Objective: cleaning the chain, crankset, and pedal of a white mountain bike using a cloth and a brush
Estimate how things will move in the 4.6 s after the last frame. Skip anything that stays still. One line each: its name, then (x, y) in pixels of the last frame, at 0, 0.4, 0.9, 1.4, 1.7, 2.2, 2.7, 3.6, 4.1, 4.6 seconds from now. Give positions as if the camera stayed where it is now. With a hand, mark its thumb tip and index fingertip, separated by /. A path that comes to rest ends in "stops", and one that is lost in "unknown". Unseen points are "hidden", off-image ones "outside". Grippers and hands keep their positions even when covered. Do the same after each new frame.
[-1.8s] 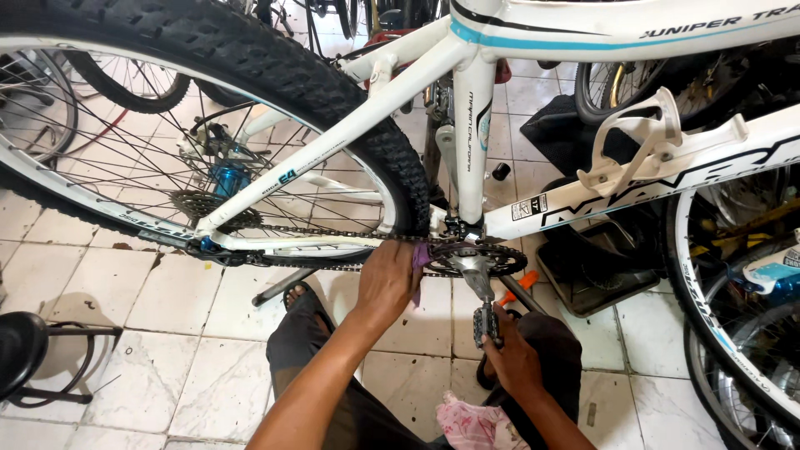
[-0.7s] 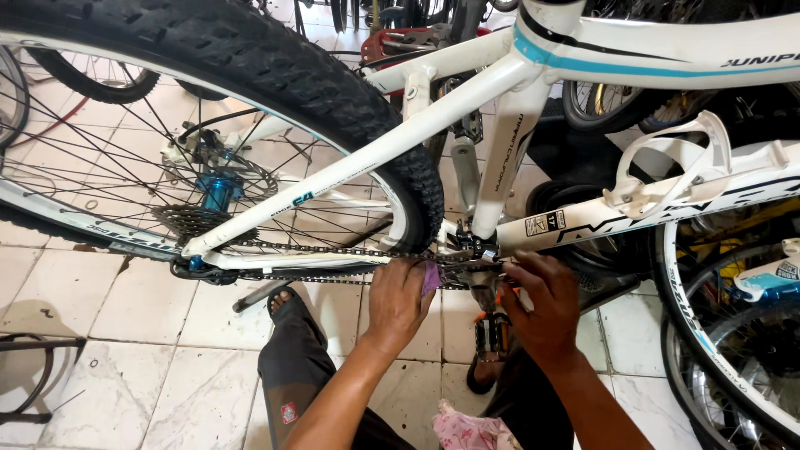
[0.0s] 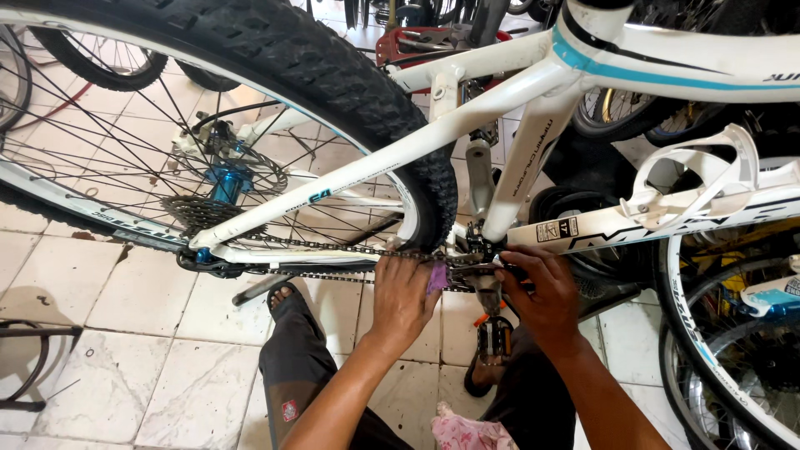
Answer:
purple cloth: (438, 276) (423, 301) (524, 324) (543, 331) (513, 342) (500, 349) (500, 344) (522, 360) (517, 365) (518, 366)
bike pedal with silver crank: (494, 339) (494, 339) hidden hidden hidden (507, 324) (507, 324) (496, 338) stops
left hand: (441, 284)/(432, 272) (423, 304)/(426, 288) (487, 304)/(484, 265) (504, 270)/(498, 257) (497, 267)/(502, 255) (499, 266)/(500, 254) (495, 264)/(499, 253) (445, 271)/(445, 253) (440, 278)/(433, 267) (440, 273)/(427, 273)
right hand: (499, 268)/(503, 253) (514, 316)/(521, 299) (536, 323)/(551, 295) (548, 329)/(554, 301) (515, 344)/(520, 319) (501, 350)/(499, 329) (501, 347)/(500, 324) (533, 369)/(537, 346) (518, 368)/(524, 345) (522, 366)/(527, 344)

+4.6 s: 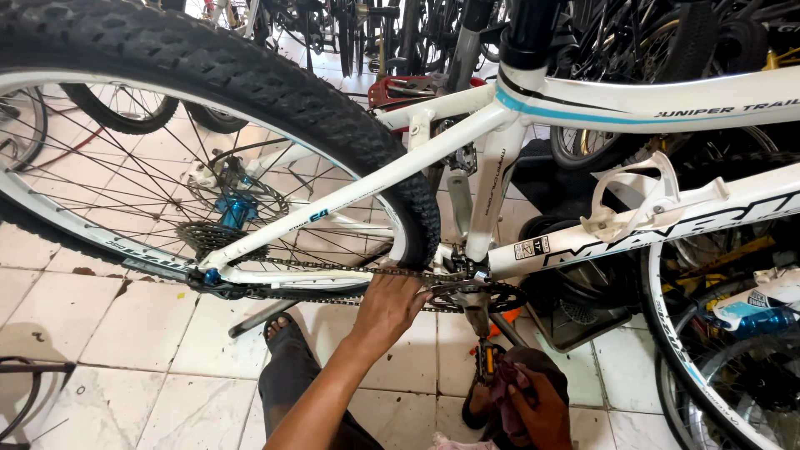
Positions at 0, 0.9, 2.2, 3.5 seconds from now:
purple cloth: (510, 387) (509, 387) (511, 386) (531, 388)
left hand: (429, 293)/(417, 293) (434, 292)/(431, 286) (473, 284)/(471, 276) (479, 279)/(473, 275)
right hand: (513, 387)/(517, 365) (510, 386)/(515, 364) (512, 385)/(517, 363) (538, 393)/(542, 374)

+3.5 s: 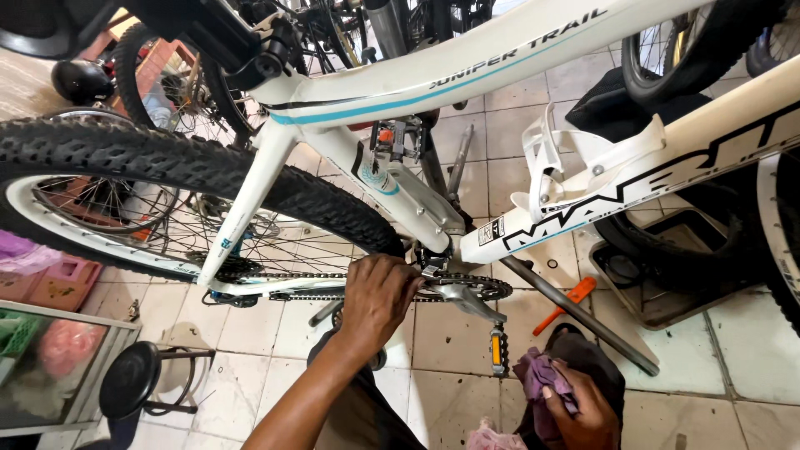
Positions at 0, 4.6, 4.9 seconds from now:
purple cloth: (541, 381) (489, 434) (461, 409)
left hand: (421, 276)/(413, 272) (476, 439)/(487, 425) (451, 419)/(452, 420)
right hand: (549, 387)/(557, 365) (427, 276)/(463, 220) (424, 284)/(429, 249)

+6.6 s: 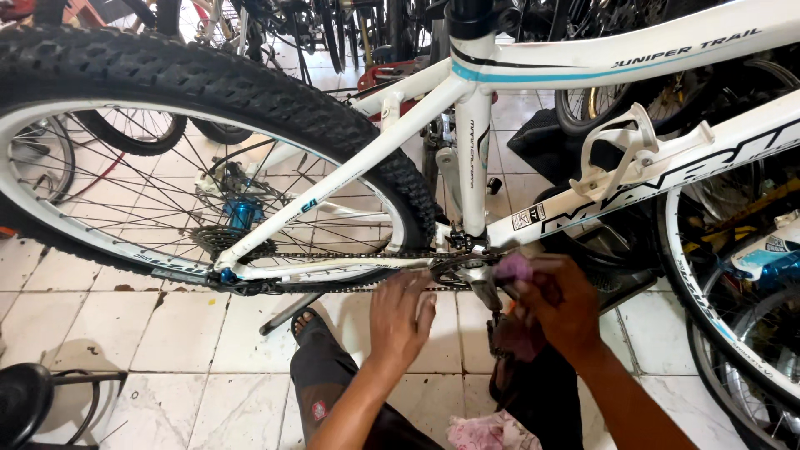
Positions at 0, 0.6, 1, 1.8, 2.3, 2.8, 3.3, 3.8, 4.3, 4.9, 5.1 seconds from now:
purple cloth: (515, 275) (469, 293) (474, 346) (387, 263) (377, 264) (367, 274) (369, 274) (390, 265) (410, 262) (391, 266) (378, 296)
left hand: (431, 298)/(430, 277) (441, 276)/(438, 266) (454, 306)/(446, 298) (448, 260)/(455, 263) (443, 263)/(455, 265) (429, 265)/(440, 263) (430, 266)/(443, 256) (448, 260)/(463, 260) (491, 252)/(490, 258) (448, 261)/(459, 259) (446, 276)/(439, 275)
right hand: (520, 284)/(529, 274) (460, 316)/(462, 306) (492, 332)/(479, 335) (492, 343)/(503, 310) (491, 340)/(502, 311) (493, 340)/(504, 315) (491, 340)/(502, 313) (490, 338)/(503, 311) (490, 337)/(502, 311) (491, 336)/(502, 312) (496, 337)/(513, 305)

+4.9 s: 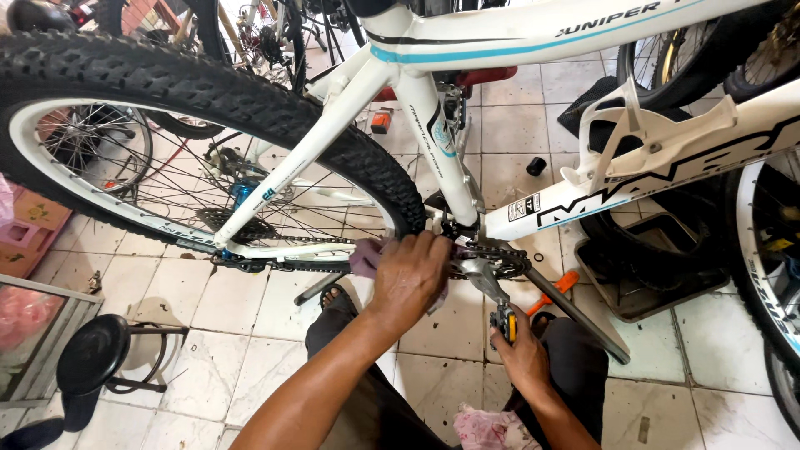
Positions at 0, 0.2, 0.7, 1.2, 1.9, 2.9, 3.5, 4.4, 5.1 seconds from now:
purple cloth: (368, 257) (353, 286) (512, 308) (493, 246) (487, 241) (477, 267) (478, 255) (509, 273) (489, 277)
left hand: (429, 253)/(438, 253) (425, 270)/(418, 269) (429, 293)/(427, 286) (434, 260)/(423, 254) (434, 260)/(425, 253) (390, 274)/(397, 258) (425, 310)/(433, 302) (439, 343)/(440, 330) (496, 329)/(486, 321)
right hand: (494, 331)/(511, 306) (497, 333)/(521, 301) (515, 296)/(517, 283) (482, 238)/(483, 232) (485, 230)/(483, 228) (480, 273)/(474, 265) (476, 256)/(476, 240) (511, 259)/(510, 245) (488, 258)/(487, 247)

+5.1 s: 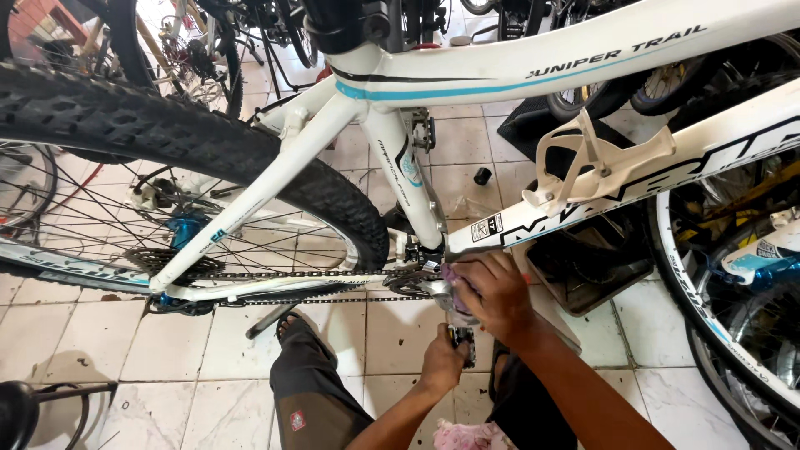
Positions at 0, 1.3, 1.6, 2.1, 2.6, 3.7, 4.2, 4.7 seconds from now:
purple cloth: (460, 297) (458, 289) (477, 302) (462, 304) (472, 298) (455, 296) (476, 310) (462, 293)
bike pedal with silver crank: (461, 342) (353, 337) (338, 336) (340, 335) (333, 333) (331, 332) (353, 341) (337, 334)
left hand: (465, 343)/(454, 336) (355, 336)/(344, 326) (339, 335)/(329, 322) (340, 335)/(329, 321) (330, 329)/(324, 318) (328, 331)/(323, 315) (353, 337)/(345, 329) (336, 333)/(333, 325)
right hand: (457, 278)/(455, 267) (457, 276)/(451, 266) (477, 276)/(475, 269) (471, 268)/(471, 270) (483, 275)/(478, 270) (466, 277)/(462, 265) (496, 278)/(495, 270) (462, 271)/(463, 259)

